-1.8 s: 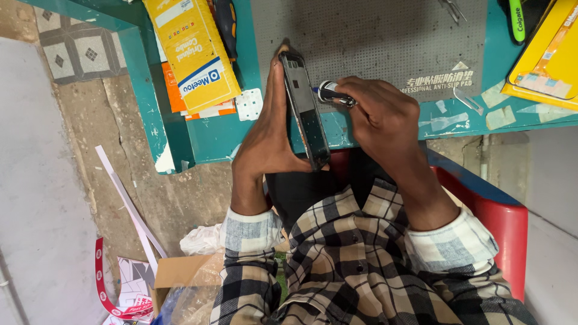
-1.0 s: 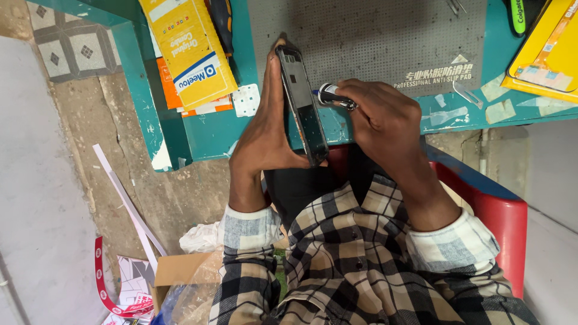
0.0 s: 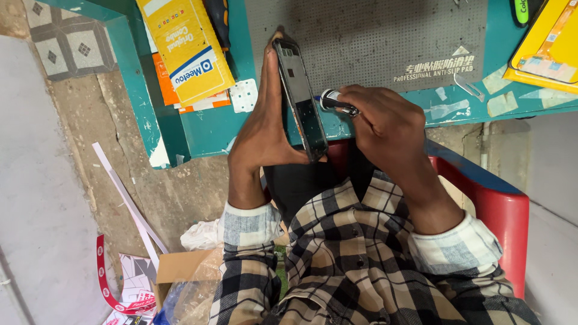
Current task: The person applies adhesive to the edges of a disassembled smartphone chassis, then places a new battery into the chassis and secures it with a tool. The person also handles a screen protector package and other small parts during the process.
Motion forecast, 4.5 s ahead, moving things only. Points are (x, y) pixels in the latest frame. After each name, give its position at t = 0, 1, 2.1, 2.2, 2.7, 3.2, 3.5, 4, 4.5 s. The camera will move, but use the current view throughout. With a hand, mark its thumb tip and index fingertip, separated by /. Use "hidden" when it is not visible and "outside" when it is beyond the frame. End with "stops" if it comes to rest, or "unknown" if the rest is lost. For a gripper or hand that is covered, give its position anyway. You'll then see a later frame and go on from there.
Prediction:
smartphone chassis: (301, 99) (302, 98) (301, 97) (300, 96) (300, 95) (298, 97) (300, 98) (305, 102) (335, 89)
glue tube with blue nozzle: (337, 103) (345, 122) (352, 139) (352, 140) (353, 144) (353, 149) (386, 141) (410, 98) (441, 44)
left hand: (322, 161)/(267, 56) (324, 159)/(266, 55) (326, 158)/(266, 53) (326, 159)/(265, 53) (327, 157)/(266, 55) (325, 162)/(266, 55) (326, 160)/(264, 58) (366, 128)/(226, 107) (357, 161)/(248, 87)
right hand: (358, 104)/(345, 96) (368, 127)/(352, 114) (368, 143)/(361, 131) (375, 143)/(362, 131) (375, 147)/(364, 136) (377, 152)/(363, 141) (394, 142)/(395, 128) (419, 106)/(403, 94) (441, 58)/(428, 45)

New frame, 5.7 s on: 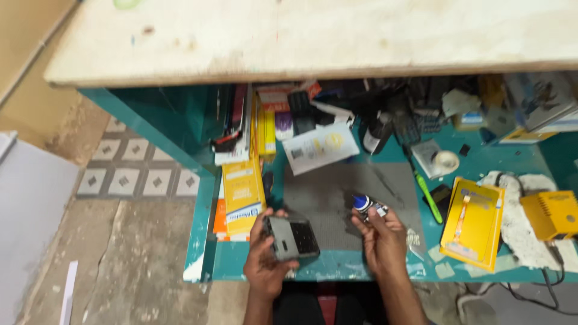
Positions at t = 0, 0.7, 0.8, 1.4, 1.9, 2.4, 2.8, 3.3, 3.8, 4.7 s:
smartphone chassis: (293, 238) (311, 155) (312, 153) (312, 151) (313, 151) (312, 151) (312, 151) (315, 151) stops
glue tube with blue nozzle: (368, 208) (349, 145) (346, 144) (343, 144) (344, 143) (344, 143) (344, 144) stops
left hand: (300, 265)/(273, 236) (320, 188)/(304, 155) (320, 184)/(304, 152) (318, 182)/(302, 149) (319, 183)/(303, 149) (317, 183)/(301, 150) (317, 183)/(302, 149) (323, 183)/(309, 148) stops
right hand: (372, 210)/(369, 202) (351, 147)/(352, 136) (347, 146)/(350, 135) (348, 147)/(348, 138) (346, 147)/(349, 137) (345, 147)/(349, 138) (351, 147)/(349, 139) (352, 148)/(350, 140) (354, 149)/(350, 140) (355, 152)/(350, 143)

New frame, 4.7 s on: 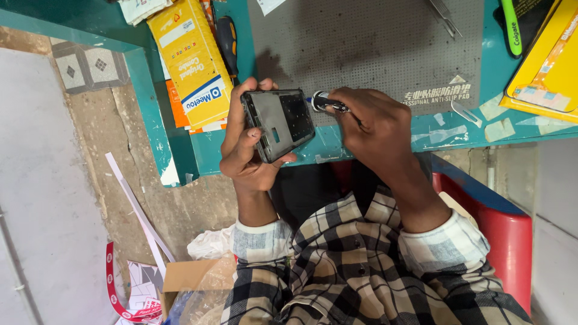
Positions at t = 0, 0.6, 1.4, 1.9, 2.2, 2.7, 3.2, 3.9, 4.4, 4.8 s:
smartphone chassis: (279, 124) (277, 125) (277, 124) (261, 123) (234, 140) (231, 152) (232, 152) (264, 127) stops
glue tube with blue nozzle: (328, 103) (327, 106) (330, 107) (431, 67) (467, 57) (494, 53) (493, 54) (347, 108) (334, 108) (333, 108)
left hand: (297, 161)/(262, 129) (295, 160)/(259, 130) (295, 161)/(260, 130) (266, 164)/(219, 131) (211, 179)/(158, 150) (210, 198)/(154, 169) (211, 197)/(156, 170) (268, 167)/(236, 135) (249, 167)/(229, 149) (240, 160)/(225, 109)
right hand: (342, 105)/(334, 95) (345, 107)/(335, 98) (345, 107)/(335, 98) (431, 71)/(433, 58) (477, 62)/(467, 58) (498, 66)/(489, 58) (496, 68)/(486, 63) (347, 109)/(353, 96) (333, 112)/(337, 98) (331, 112)/(337, 98)

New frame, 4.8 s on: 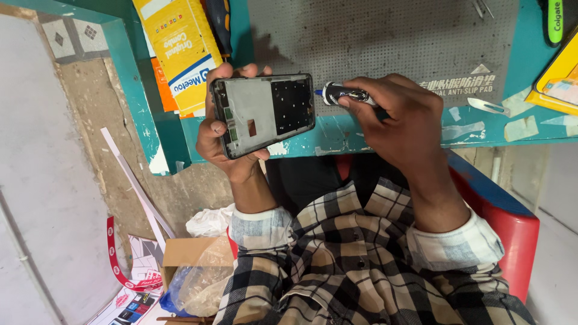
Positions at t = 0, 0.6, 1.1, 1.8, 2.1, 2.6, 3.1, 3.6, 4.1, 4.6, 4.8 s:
smartphone chassis: (264, 114) (264, 114) (264, 113) (269, 102) (270, 99) (262, 99) (251, 98) (424, 100) outside outside (549, 112)
glue tube with blue nozzle: (344, 94) (346, 94) (346, 95) (475, 64) (547, 46) outside outside outside outside stops
left hand: (241, 148)/(225, 91) (229, 137)/(228, 73) (232, 139)/(229, 73) (268, 148)/(231, 105) (274, 143)/(237, 102) (270, 142)/(216, 97) (242, 141)/(175, 78) (383, 110)/outside outside (569, 49)/outside (449, 173)/outside
right hand: (342, 98)/(349, 82) (343, 98)/(350, 83) (345, 98)/(350, 84) (567, 87)/outside (547, 48)/outside outside unknown

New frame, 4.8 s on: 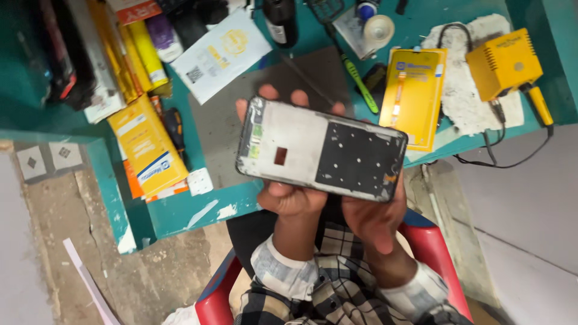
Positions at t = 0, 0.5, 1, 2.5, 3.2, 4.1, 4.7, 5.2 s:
smartphone chassis: (321, 150) (306, 234) (289, 244) (355, 124) (346, 123) (211, 206) (200, 217) (199, 219)
Meetou replacement screen with yellow backing: (414, 95) (414, 95) (414, 95) (386, 94) (427, 88) (339, 156) (218, 255) (205, 256)
left hand: (283, 186)/(251, 104) (243, 290)/(209, 215) (249, 262)/(311, 210) (352, 132)/(362, 111) (336, 150)/(353, 97) (222, 250)/(212, 169) (216, 260)/(199, 188) (216, 261)/(197, 188)
right hand: (387, 231)/(392, 129) (401, 269)/(335, 165) (345, 197)/(242, 211) (403, 102)/(401, 104) (463, 105)/(432, 89) (363, 208)/(338, 143) (245, 310)/(242, 236) (231, 304)/(228, 237)

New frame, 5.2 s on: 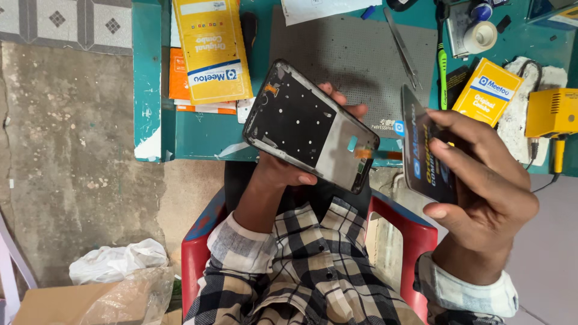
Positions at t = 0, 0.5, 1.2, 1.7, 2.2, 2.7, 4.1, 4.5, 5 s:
smartphone chassis: (311, 126) (313, 129) (316, 127) (322, 123) (322, 122) (326, 130) (324, 141) (311, 126) (316, 133)
Meetou replacement screen with yellow backing: (427, 149) (420, 147) (381, 145) (365, 133) (351, 131) (352, 141) (345, 147) (342, 130) (346, 132)
left hand: (314, 179)/(323, 91) (316, 184)/(326, 98) (334, 186)/(328, 96) (346, 184)/(342, 117) (346, 185)/(344, 108) (349, 187)/(348, 122) (341, 196)/(335, 108) (341, 188)/(332, 89) (346, 196)/(340, 95)
right hand: (421, 211)/(439, 140) (415, 206)/(431, 138) (370, 195)/(398, 122) (352, 189)/(375, 124) (342, 189)/(361, 125) (344, 201)/(360, 138) (343, 203)/(353, 147) (346, 195)/(351, 126) (347, 200)/(353, 129)

